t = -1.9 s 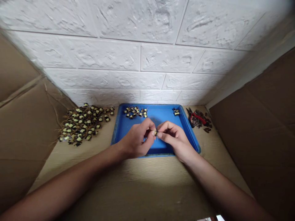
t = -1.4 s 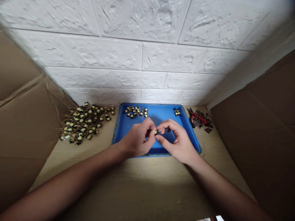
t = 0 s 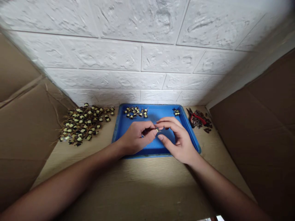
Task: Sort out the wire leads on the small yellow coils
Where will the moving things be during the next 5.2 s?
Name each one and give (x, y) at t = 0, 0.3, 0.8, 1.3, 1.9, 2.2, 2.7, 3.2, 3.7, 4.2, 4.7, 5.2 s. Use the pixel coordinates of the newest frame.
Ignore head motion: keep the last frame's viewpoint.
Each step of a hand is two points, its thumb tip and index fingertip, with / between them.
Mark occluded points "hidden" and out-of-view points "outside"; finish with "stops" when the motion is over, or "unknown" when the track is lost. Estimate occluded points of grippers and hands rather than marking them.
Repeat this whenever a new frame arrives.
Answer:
small yellow coil with wire leads: (158, 130) (157, 131) (156, 129) (158, 130) (159, 134) (158, 134) (158, 136) (158, 134) (158, 137) (159, 137) (156, 132) (157, 131)
left hand: (156, 132)/(154, 138) (156, 134)/(153, 138) (156, 130)/(153, 136) (157, 132)/(155, 138) (158, 135)/(154, 141) (157, 135)/(153, 141) (157, 138)/(152, 144) (157, 137)/(151, 143) (158, 139)/(152, 145) (158, 139)/(151, 144) (156, 134)/(151, 140) (156, 132)/(151, 140)
right hand: (159, 136)/(156, 128) (160, 134)/(158, 131) (164, 129)/(162, 129) (162, 129)/(162, 131) (164, 132)/(162, 131) (165, 133)/(163, 132) (164, 135)/(161, 133) (160, 134)/(158, 129) (160, 137)/(159, 135) (161, 136)/(159, 135) (161, 134)/(160, 134) (160, 132)/(160, 134)

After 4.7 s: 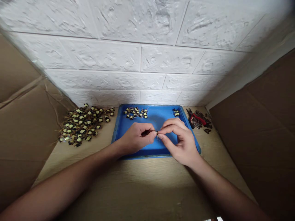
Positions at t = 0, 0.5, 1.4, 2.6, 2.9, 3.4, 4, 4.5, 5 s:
small yellow coil with wire leads: (156, 133) (157, 132) (158, 133) (158, 134) (159, 136) (159, 138) (158, 139) (155, 133) (159, 130)
left hand: (156, 135)/(151, 141) (156, 133)/(151, 140) (158, 133)/(158, 143) (159, 135)/(158, 142) (159, 136)/(160, 142) (159, 139)/(160, 144) (160, 140)/(158, 145) (156, 135)/(156, 141) (155, 130)/(157, 129)
right hand: (161, 135)/(160, 135) (160, 132)/(160, 135) (160, 138)/(157, 128) (163, 134)/(162, 144) (162, 135)/(163, 147) (161, 139)/(164, 149) (160, 138)/(165, 149) (163, 132)/(166, 142) (160, 136)/(162, 132)

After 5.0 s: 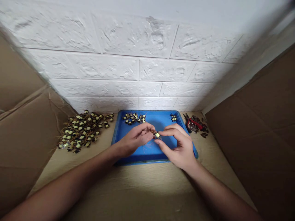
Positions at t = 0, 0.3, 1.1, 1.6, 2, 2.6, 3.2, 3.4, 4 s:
left hand: (153, 135)/(156, 135) (158, 139)/(160, 143) (156, 139)/(156, 146) (155, 140)/(152, 147) (154, 137)/(151, 145) (155, 139)/(151, 144) (155, 138)/(153, 143) (155, 138)/(153, 143) (154, 141)/(150, 147)
right hand: (158, 141)/(160, 137) (157, 141)/(162, 145) (160, 134)/(160, 138) (162, 134)/(158, 134) (161, 138)/(159, 135) (160, 136)/(159, 136) (160, 136)/(161, 138) (163, 134)/(162, 136) (165, 134)/(162, 135)

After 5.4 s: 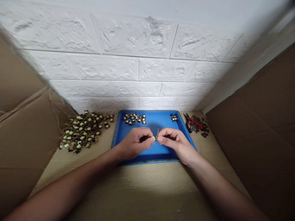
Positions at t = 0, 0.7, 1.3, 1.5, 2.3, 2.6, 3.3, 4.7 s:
small yellow coil with wire leads: (154, 139) (154, 142) (153, 144) (153, 145) (153, 142) (153, 142) (153, 146) (154, 146)
left hand: (154, 141)/(149, 146) (154, 144)/(145, 149) (151, 148)/(145, 151) (150, 150)/(145, 152) (152, 144)/(145, 149) (154, 143)/(144, 148) (153, 148)/(145, 151) (156, 148)/(146, 152)

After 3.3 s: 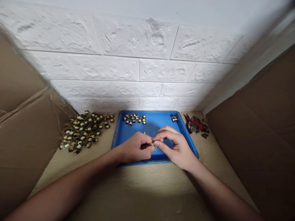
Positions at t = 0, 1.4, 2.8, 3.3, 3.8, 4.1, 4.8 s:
small yellow coil with wire leads: (153, 146) (155, 147) (154, 141) (154, 137) (154, 136) (155, 137) (155, 139)
left hand: (153, 149)/(145, 152) (156, 148)/(146, 152) (155, 141)/(150, 150) (155, 137)/(150, 146) (155, 136)/(150, 144) (155, 137)/(149, 145) (155, 138)/(150, 147)
right hand: (156, 142)/(154, 141) (157, 144)/(155, 144) (159, 144)/(154, 142) (160, 138)/(158, 137) (159, 138)/(159, 140) stops

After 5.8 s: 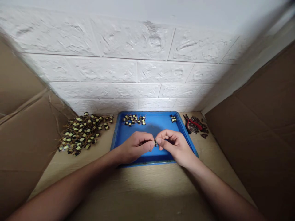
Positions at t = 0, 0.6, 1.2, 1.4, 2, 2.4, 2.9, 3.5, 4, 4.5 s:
left hand: (156, 144)/(148, 153) (156, 145)/(147, 152) (155, 146)/(147, 153) (156, 145)/(146, 151) (156, 146)/(146, 151) (154, 142)/(150, 152) (154, 140)/(153, 148) (153, 143)/(150, 151) stops
right hand: (156, 139)/(157, 143) (162, 141)/(162, 145) (158, 140)/(157, 142) (157, 144)/(158, 144) (156, 144)/(156, 143) (158, 143)/(155, 139) (158, 139)/(158, 141) (161, 140)/(159, 139) (162, 142)/(161, 142) (162, 137)/(160, 138)

